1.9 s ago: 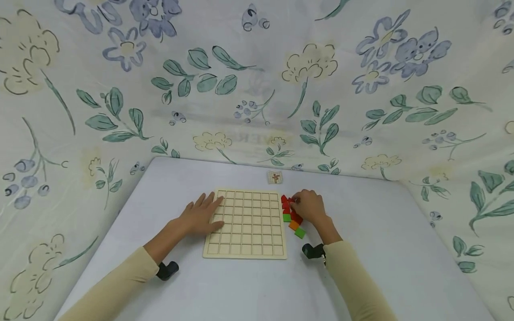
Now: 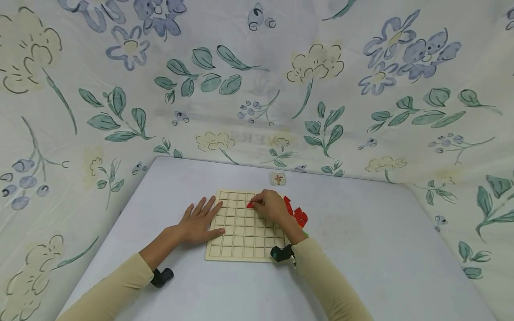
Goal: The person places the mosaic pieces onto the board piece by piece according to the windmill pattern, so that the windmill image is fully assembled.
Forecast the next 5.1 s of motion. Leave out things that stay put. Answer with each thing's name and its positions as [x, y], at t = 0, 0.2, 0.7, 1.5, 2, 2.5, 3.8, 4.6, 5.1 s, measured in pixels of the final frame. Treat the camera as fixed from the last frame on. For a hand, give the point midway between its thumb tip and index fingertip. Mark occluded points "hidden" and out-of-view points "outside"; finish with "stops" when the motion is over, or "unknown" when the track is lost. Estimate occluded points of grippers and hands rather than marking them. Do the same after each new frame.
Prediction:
red quarter-circle mosaic piece: [287, 200] [287, 199] [288, 198] [287, 198] [270, 200] [249, 212] stops
right hand: [247, 203] [253, 201] [279, 199] [280, 199] [263, 201] [244, 210] [253, 212] [285, 208] [285, 209]

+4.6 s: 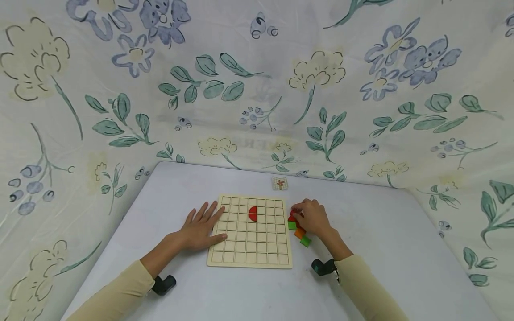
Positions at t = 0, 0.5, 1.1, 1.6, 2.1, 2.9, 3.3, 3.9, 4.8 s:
red quarter-circle mosaic piece: [295, 212] [294, 211] [281, 210] [265, 213] [259, 215] [262, 219] stops
right hand: [288, 212] [287, 213] [275, 210] [260, 213] [254, 214] [257, 218] [261, 216] [274, 214] [296, 219]

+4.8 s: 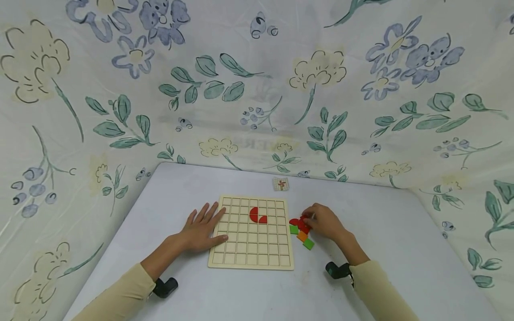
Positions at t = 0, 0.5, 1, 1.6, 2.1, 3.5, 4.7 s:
red quarter-circle mosaic piece: [305, 219] [308, 221] [310, 222] [307, 211] [293, 206] [271, 220] [272, 220]
right hand: [297, 220] [299, 222] [301, 224] [298, 214] [284, 208] [268, 218] [291, 224]

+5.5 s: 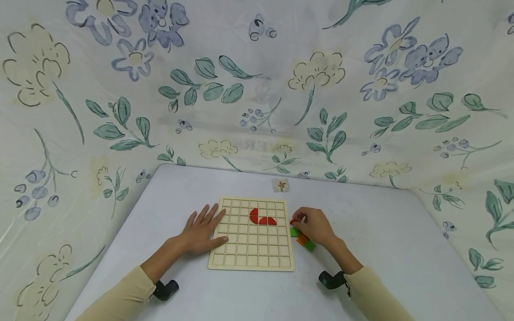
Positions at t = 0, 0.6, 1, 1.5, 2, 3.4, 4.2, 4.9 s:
red quarter-circle mosaic piece: [294, 222] [287, 217] [282, 218] [275, 215] [258, 220] [252, 228] stops
right hand: [287, 222] [279, 218] [275, 220] [266, 217] [255, 218] [246, 229] [262, 228] [283, 229]

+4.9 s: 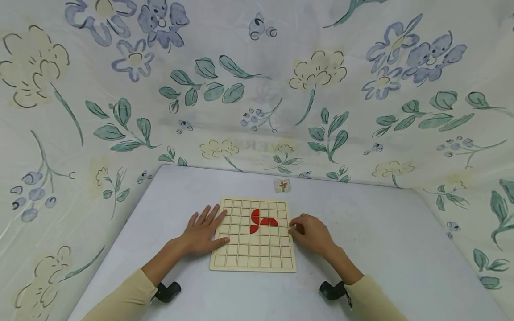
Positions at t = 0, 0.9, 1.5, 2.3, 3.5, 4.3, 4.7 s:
red quarter-circle mosaic piece: hidden [304, 228] [305, 228] [307, 233] [312, 231] [287, 210] [272, 213]
right hand: [285, 229] [297, 230] [297, 230] [299, 236] [301, 230] [280, 211] [264, 213]

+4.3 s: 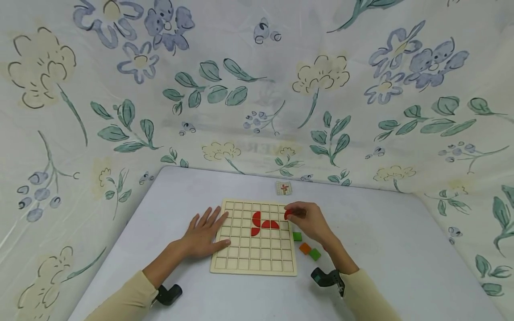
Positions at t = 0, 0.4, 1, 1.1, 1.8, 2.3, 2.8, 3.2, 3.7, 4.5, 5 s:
red quarter-circle mosaic piece: [288, 213] [273, 216] [252, 225] [249, 226] [246, 225] [243, 228] [246, 230] stops
right hand: [282, 214] [266, 216] [246, 222] [244, 222] [236, 226] [235, 230] [239, 233] [243, 233] [258, 234] [289, 235] [312, 236]

